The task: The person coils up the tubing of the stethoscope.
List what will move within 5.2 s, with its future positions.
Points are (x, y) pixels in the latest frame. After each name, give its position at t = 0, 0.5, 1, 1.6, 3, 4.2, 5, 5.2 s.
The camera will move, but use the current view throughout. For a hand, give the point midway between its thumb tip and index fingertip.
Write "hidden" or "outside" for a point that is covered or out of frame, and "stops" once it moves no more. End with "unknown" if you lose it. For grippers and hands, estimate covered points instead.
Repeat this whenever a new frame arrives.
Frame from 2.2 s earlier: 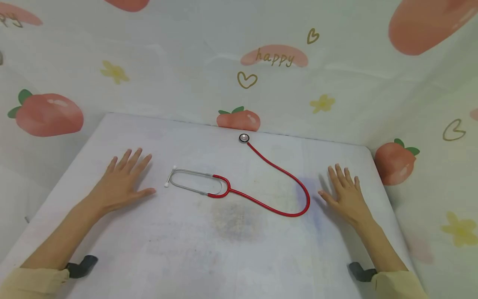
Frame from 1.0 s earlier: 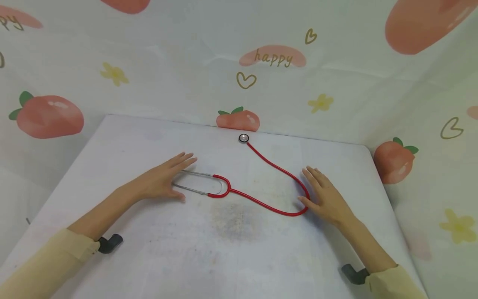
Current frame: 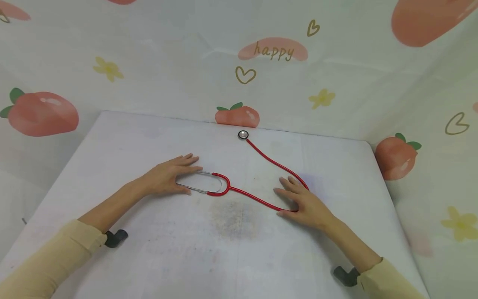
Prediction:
red stethoscope: (229, 187) (229, 187) (231, 187) (234, 176) (245, 149) (256, 161) (259, 174) (253, 178)
left hand: (193, 182) (194, 182) (194, 180) (193, 172) (203, 150) (220, 157) (227, 166) (228, 167)
right hand: (276, 203) (274, 206) (275, 206) (282, 194) (273, 193) (255, 198) (249, 191) (251, 189)

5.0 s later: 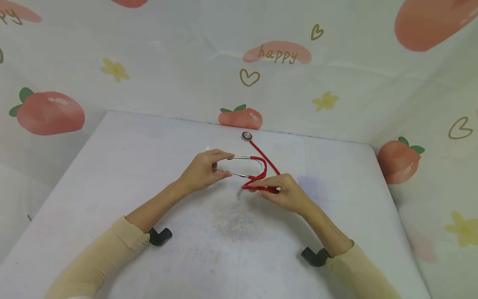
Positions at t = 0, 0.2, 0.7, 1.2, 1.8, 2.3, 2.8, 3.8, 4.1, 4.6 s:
red stethoscope: (261, 175) (255, 179) (254, 181) (251, 178) (250, 182) (249, 183) (250, 177) (251, 181) (251, 182) (252, 184)
left hand: (230, 167) (231, 168) (232, 170) (231, 171) (235, 178) (236, 177) stops
right hand: (252, 192) (253, 190) (252, 184) (253, 177) (247, 172) (242, 171) (248, 167) (253, 148) (251, 144) (246, 142)

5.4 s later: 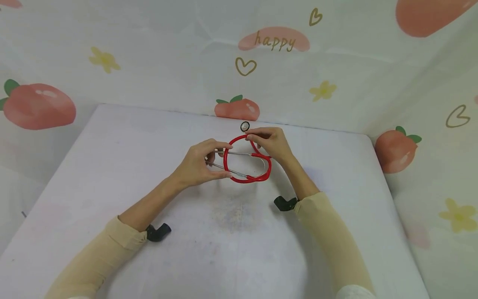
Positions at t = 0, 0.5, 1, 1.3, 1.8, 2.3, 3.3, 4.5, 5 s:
red stethoscope: (249, 173) (243, 156) (239, 141) (234, 135) (227, 126) (214, 111) (223, 120) (229, 149) (232, 160)
left hand: (229, 163) (220, 147) (215, 132) (211, 124) (201, 113) (185, 102) (197, 112) (217, 141) (223, 152)
right hand: (244, 135) (244, 140) (241, 150) (236, 154) (239, 157) (247, 151) (245, 168) (245, 189) (247, 184)

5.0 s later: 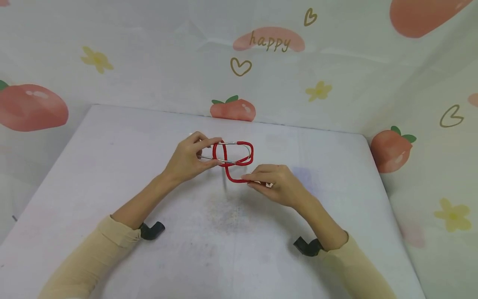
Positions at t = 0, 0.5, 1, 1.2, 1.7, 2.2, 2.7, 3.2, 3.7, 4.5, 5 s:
red stethoscope: (227, 161) (233, 173) (242, 181) (244, 181) (244, 183) (243, 183) (241, 179) (240, 172) (233, 164) (225, 143) (225, 145)
left hand: (218, 153) (225, 166) (233, 178) (235, 181) (235, 184) (235, 182) (234, 180) (234, 171) (227, 162) (212, 142) (213, 143)
right hand: (243, 186) (246, 180) (247, 175) (249, 171) (251, 161) (248, 158) (242, 158) (240, 161) (240, 161) (240, 165) (238, 170)

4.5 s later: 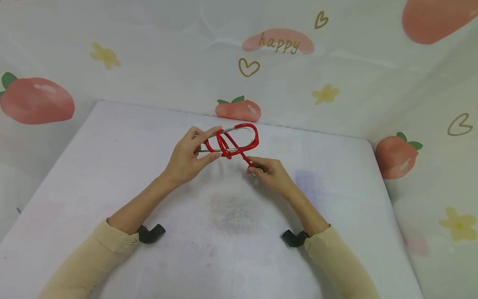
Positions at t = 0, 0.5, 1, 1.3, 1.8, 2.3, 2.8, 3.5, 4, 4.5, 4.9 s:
red stethoscope: (230, 144) (231, 146) (233, 149) (233, 150) (232, 150) (233, 151) (236, 156) (239, 162) (243, 164) (245, 161) (245, 161)
left hand: (218, 142) (219, 143) (221, 149) (221, 150) (220, 151) (222, 152) (224, 156) (228, 162) (231, 166) (233, 162) (234, 163)
right hand: (244, 166) (242, 171) (248, 176) (249, 177) (251, 180) (254, 175) (258, 173) (255, 170) (257, 161) (254, 156) (254, 156)

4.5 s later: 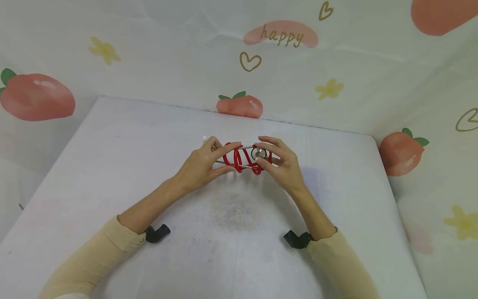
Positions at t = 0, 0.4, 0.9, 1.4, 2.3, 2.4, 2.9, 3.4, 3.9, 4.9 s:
red stethoscope: (246, 158) (246, 158) (246, 161) (246, 161) (246, 161) (247, 161) (247, 161) (246, 162) (245, 163) (254, 165)
right hand: (255, 153) (255, 153) (254, 155) (252, 158) (254, 158) (254, 158) (255, 160) (258, 160) (258, 164) (271, 167)

